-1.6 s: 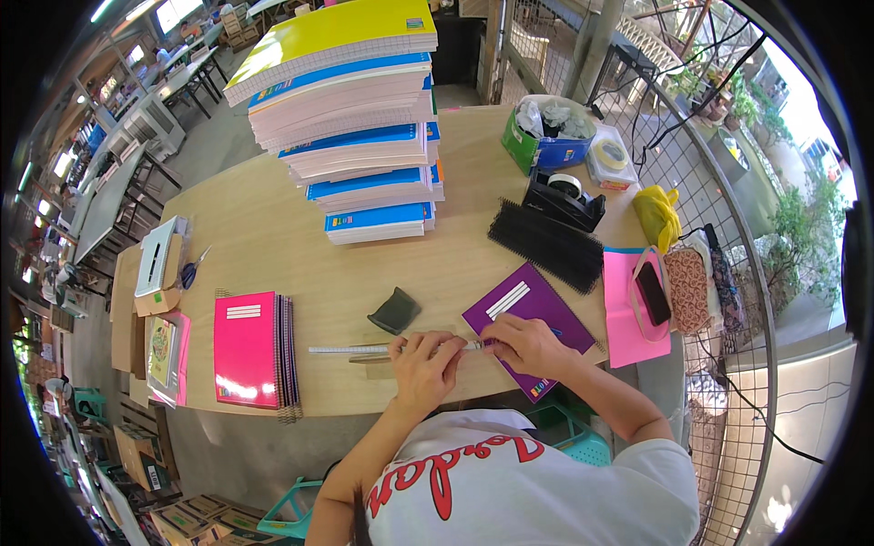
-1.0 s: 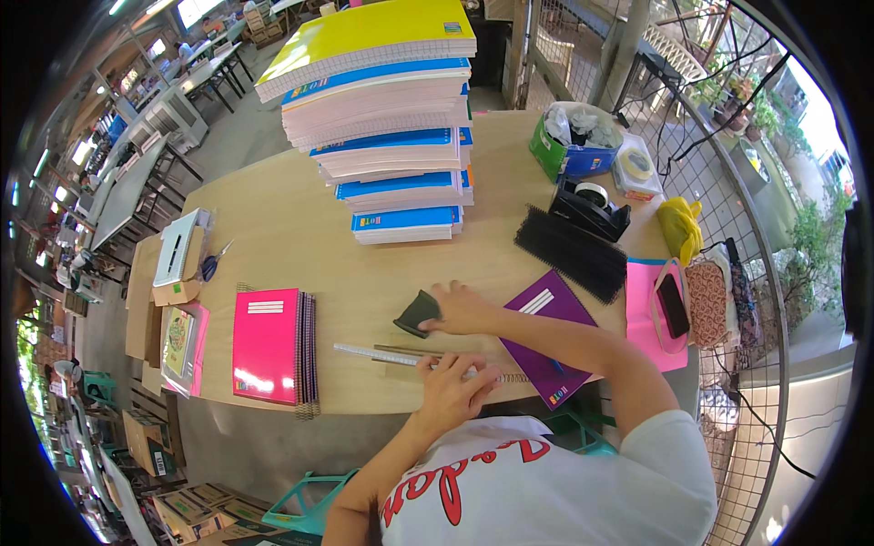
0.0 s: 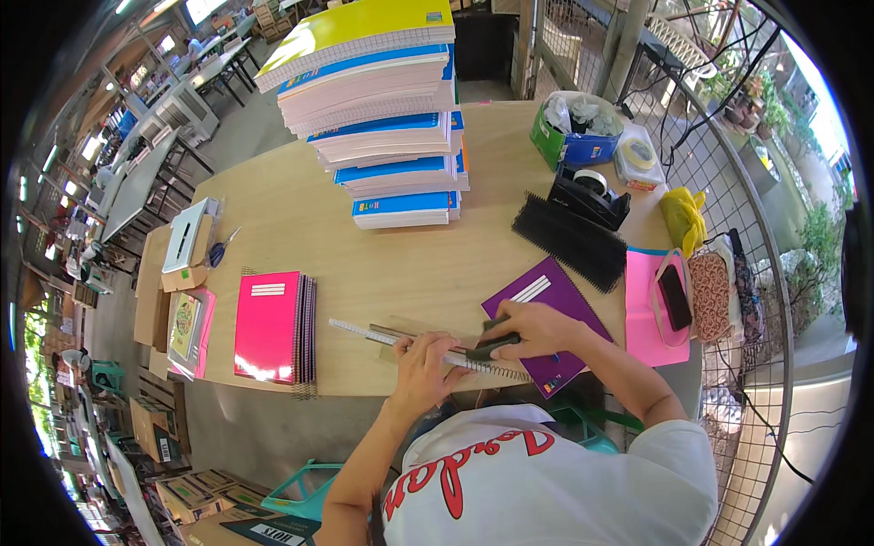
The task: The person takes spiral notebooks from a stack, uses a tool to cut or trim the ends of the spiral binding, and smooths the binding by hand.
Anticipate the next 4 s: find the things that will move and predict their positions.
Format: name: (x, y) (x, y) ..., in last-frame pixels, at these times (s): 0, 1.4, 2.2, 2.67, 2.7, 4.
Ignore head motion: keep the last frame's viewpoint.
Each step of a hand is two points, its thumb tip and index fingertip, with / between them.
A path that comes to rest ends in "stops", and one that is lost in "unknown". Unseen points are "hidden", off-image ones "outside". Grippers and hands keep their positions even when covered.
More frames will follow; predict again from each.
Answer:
dark green rubber pad: (492, 344) (448, 329) (396, 317) (370, 314) (366, 322) (395, 297)
blue-handled cutting pliers: (557, 358) hidden hidden hidden hidden (500, 282)
black spiral coil: (492, 370) (446, 356) (415, 350) (393, 334) (392, 342) (386, 342)
left hand: (467, 370)/(454, 342) (397, 343)/(369, 327) (393, 344)/(368, 325) (356, 329)/(342, 318) stops
right hand: (500, 364)/(481, 347) (441, 339)/(433, 323) (399, 331)/(394, 318) (378, 323)/(377, 315) (378, 322)/(377, 314) (506, 299)/(519, 279)

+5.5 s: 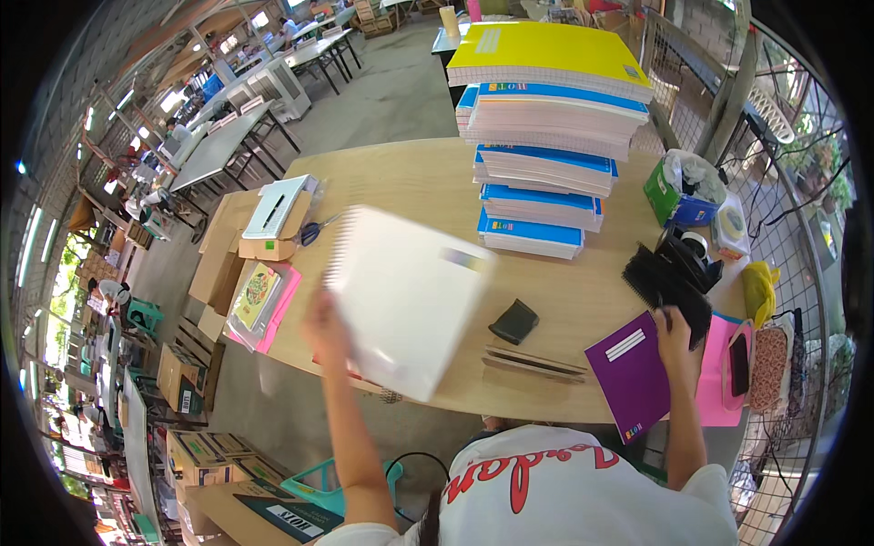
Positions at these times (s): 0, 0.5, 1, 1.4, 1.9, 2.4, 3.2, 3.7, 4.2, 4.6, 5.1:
white spiral notebook: (406, 300) (362, 326) stops
yellow spiral notebook: (549, 52) (549, 52) (549, 52) (549, 52) (549, 52) (549, 52) (553, 39) (553, 42) (548, 40) (545, 45) (515, 29)
blue-handled cutting pliers: (664, 313) (651, 348) (648, 333) stops
black spiral coil: (335, 266) (320, 307) (324, 313) stops
left hand: (333, 303)/(330, 290) (317, 319)/(314, 311) (323, 304)/(308, 288) (594, 97)/(615, 67) (613, 91)/(641, 86) (611, 88)/(634, 80) (608, 79)/(630, 70) (610, 79)/(632, 68) (608, 81)/(633, 68) (600, 52)/(631, 44) (570, 31)/outside
right hand: (658, 312)/(661, 313) (647, 351)/(658, 343) (606, 376)/(620, 349) (613, 358)/(637, 335) (614, 351)/(635, 328) (627, 335)/(658, 305) (626, 81)/(638, 60) (620, 80)/(627, 58) (620, 85)/(627, 59) (624, 74)/(640, 54) outside/(583, 10)

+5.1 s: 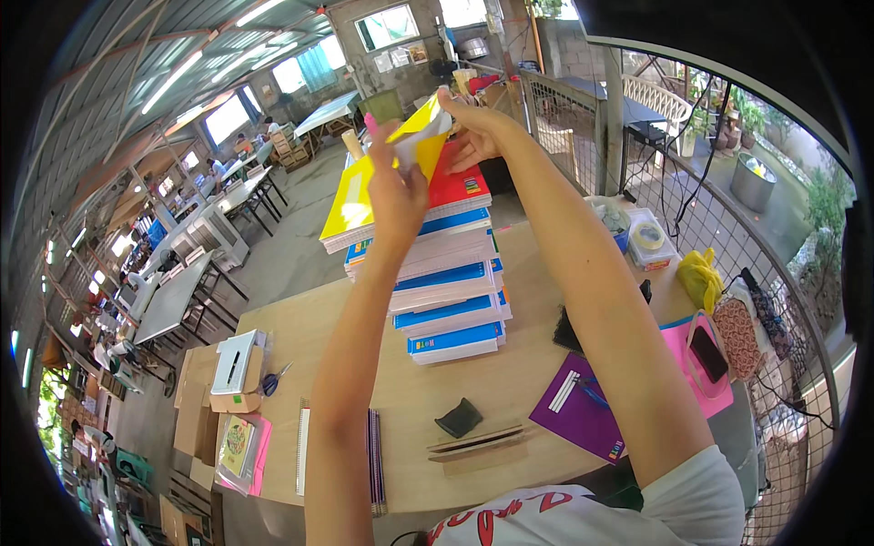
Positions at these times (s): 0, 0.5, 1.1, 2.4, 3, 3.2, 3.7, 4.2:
yellow spiral notebook: (382, 177) (417, 244) (422, 440) (466, 442) (466, 445) (466, 443) (465, 446) (464, 452)
black spiral coil: hidden hidden hidden hidden (558, 419) (556, 425) (552, 438) (536, 443)
left hand: (417, 169)/(400, 126) (339, 322)/(313, 291) (408, 463)/(395, 449) (523, 430)/(524, 424) (523, 435)/(523, 430) (523, 435)/(524, 430) (526, 444)/(524, 439) (535, 445)/(525, 439)
right hand: (429, 99)/(442, 126) (481, 267)/(478, 236) (466, 437)/(461, 422) (581, 347)/(574, 329) (551, 428)/(542, 423) (551, 435)/(548, 426) (543, 437)/(532, 420) (468, 430)/(464, 401)

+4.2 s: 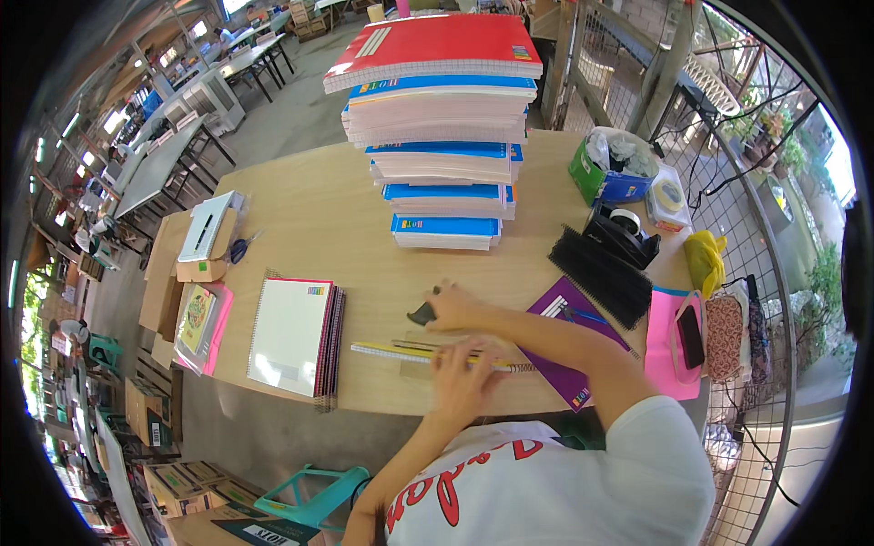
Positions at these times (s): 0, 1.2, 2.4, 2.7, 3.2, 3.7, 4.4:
dark green rubber pad: (425, 313) (509, 349) (465, 324) (443, 325) (425, 318) (400, 325) (412, 305)
black spiral coil: (511, 367) (516, 368) (460, 349) (474, 363) (457, 354) (448, 351) (447, 350)
left hand: (509, 370)/(501, 360) (491, 368)/(474, 340) (420, 351)/(386, 338) (424, 352)/(387, 335) (420, 352)/(382, 326) (411, 346)/(373, 325) (377, 339)/(363, 323)
right hand: (435, 331)/(438, 298) (529, 347)/(500, 344) (469, 335)/(449, 324) (457, 343)/(437, 330) (441, 331)/(428, 318) (422, 334)/(409, 323) (418, 325)/(411, 310)

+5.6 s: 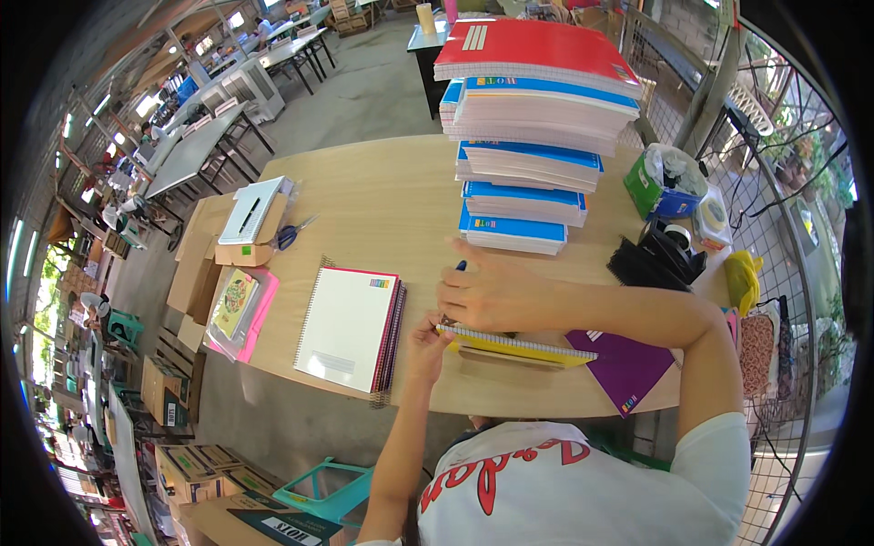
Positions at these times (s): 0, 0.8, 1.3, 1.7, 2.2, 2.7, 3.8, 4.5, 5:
yellow spiral notebook: (516, 348) (519, 347) (370, 273) (344, 321) (357, 327) (345, 323) stops
blue-handled cutting pliers: (456, 284) (478, 296) (435, 198) (391, 265) (399, 271) (543, 283) (673, 289) (710, 114) (668, 84)
black spiral coil: (516, 341) (518, 336) (433, 271) (380, 331) (390, 336) stops
left hand: (455, 333)/(448, 324) (459, 331)/(448, 326) (315, 303)/(300, 288) (296, 319)/(292, 305) (313, 327)/(307, 312) (513, 129)/(527, 88) (603, 82)/(625, 77) stops
right hand: (467, 310)/(458, 303) (488, 323)/(477, 293) (422, 224)/(424, 190) (387, 280)/(389, 262) (396, 286)/(400, 266) (513, 301)/(512, 271) (620, 301)/(624, 270) (665, 109)/(674, 87) (618, 87)/(639, 62)

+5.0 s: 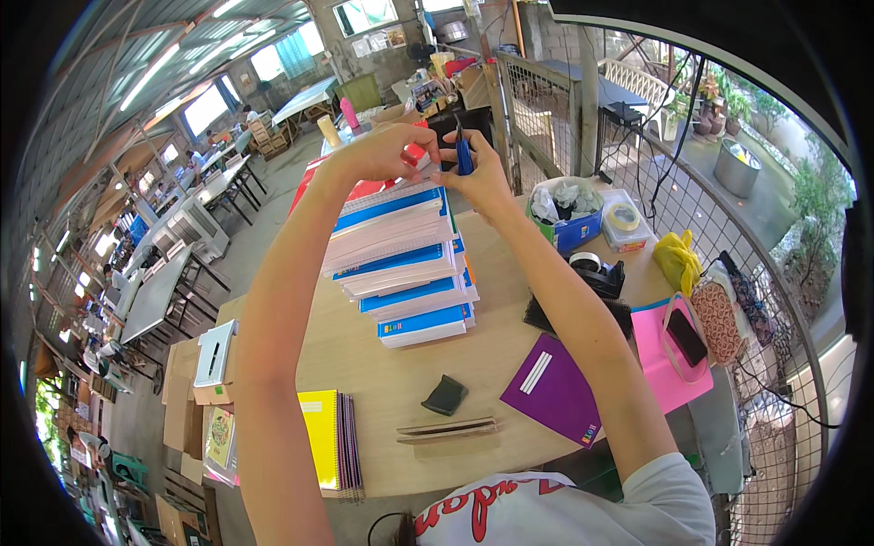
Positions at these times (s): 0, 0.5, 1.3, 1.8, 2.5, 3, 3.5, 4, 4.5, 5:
red notebook: (362, 172) (360, 173) (354, 154) (360, 283) (405, 422) (454, 428) (437, 430) (438, 429) (440, 436) (441, 437)
blue-handled cutting pliers: (463, 154) (467, 162) (432, 124) (437, 280) (425, 423) (510, 424) (538, 394) stops
left hand: (413, 181)/(432, 162) (413, 181)/(432, 163) (391, 172)/(398, 142) (294, 345)/(289, 327) (371, 440)/(366, 432) (419, 452)/(377, 435) (488, 419)/(493, 410) (489, 418)/(491, 410) (488, 439)/(496, 428) (489, 447)/(498, 433)
right hand: (431, 178)/(447, 140) (432, 184)/(449, 146) (389, 107)/(402, 106) (444, 283)/(457, 249) (460, 418)/(463, 405) (508, 424)/(515, 406) (555, 358)/(559, 349) (569, 306)/(564, 289) (537, 409)/(516, 405) (533, 428)/(525, 431)

